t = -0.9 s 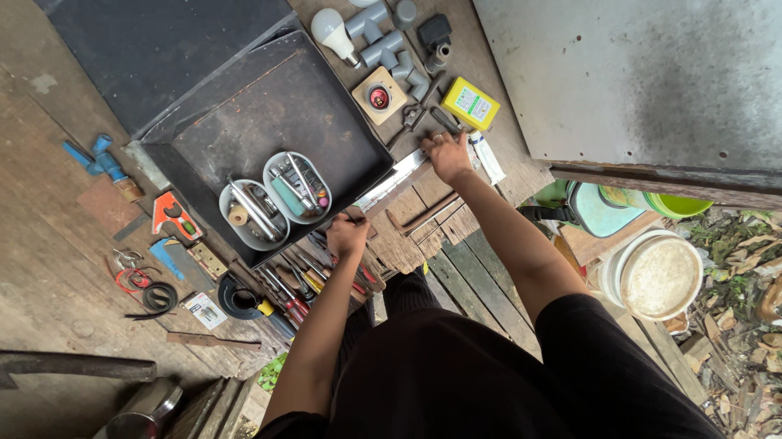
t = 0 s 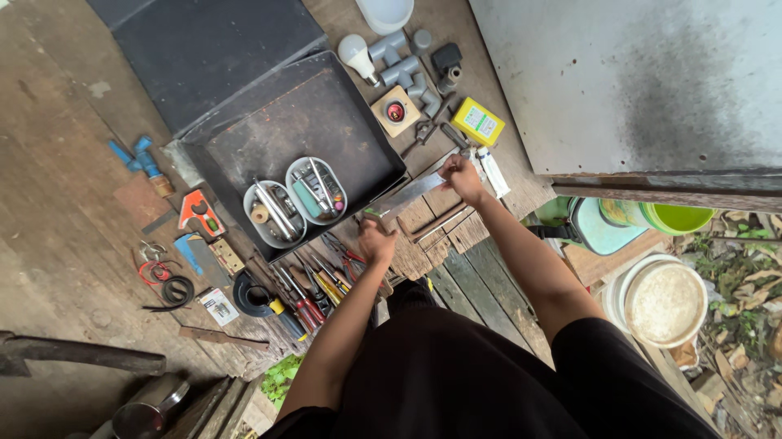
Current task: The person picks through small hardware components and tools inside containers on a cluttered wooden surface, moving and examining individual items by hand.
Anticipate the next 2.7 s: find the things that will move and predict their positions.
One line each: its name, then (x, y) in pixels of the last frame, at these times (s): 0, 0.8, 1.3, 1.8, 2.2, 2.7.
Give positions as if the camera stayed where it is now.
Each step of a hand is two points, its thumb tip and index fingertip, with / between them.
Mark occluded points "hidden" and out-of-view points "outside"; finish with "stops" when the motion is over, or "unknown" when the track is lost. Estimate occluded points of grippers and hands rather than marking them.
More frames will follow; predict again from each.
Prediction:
try square with steel blade and brown handle: (408, 193) (420, 190) (402, 174) (305, 145) (274, 145) (265, 142)
left hand: (397, 231)/(377, 227) (391, 233)/(370, 221) (374, 218)/(361, 203) (279, 197)/(262, 183) (250, 197)/(233, 184) (241, 192)/(225, 180)
right hand: (443, 173)/(443, 169) (463, 168)/(467, 170) (455, 140)/(459, 140) (357, 118)/(358, 112) (338, 122)/(326, 112) (328, 125)/(316, 110)

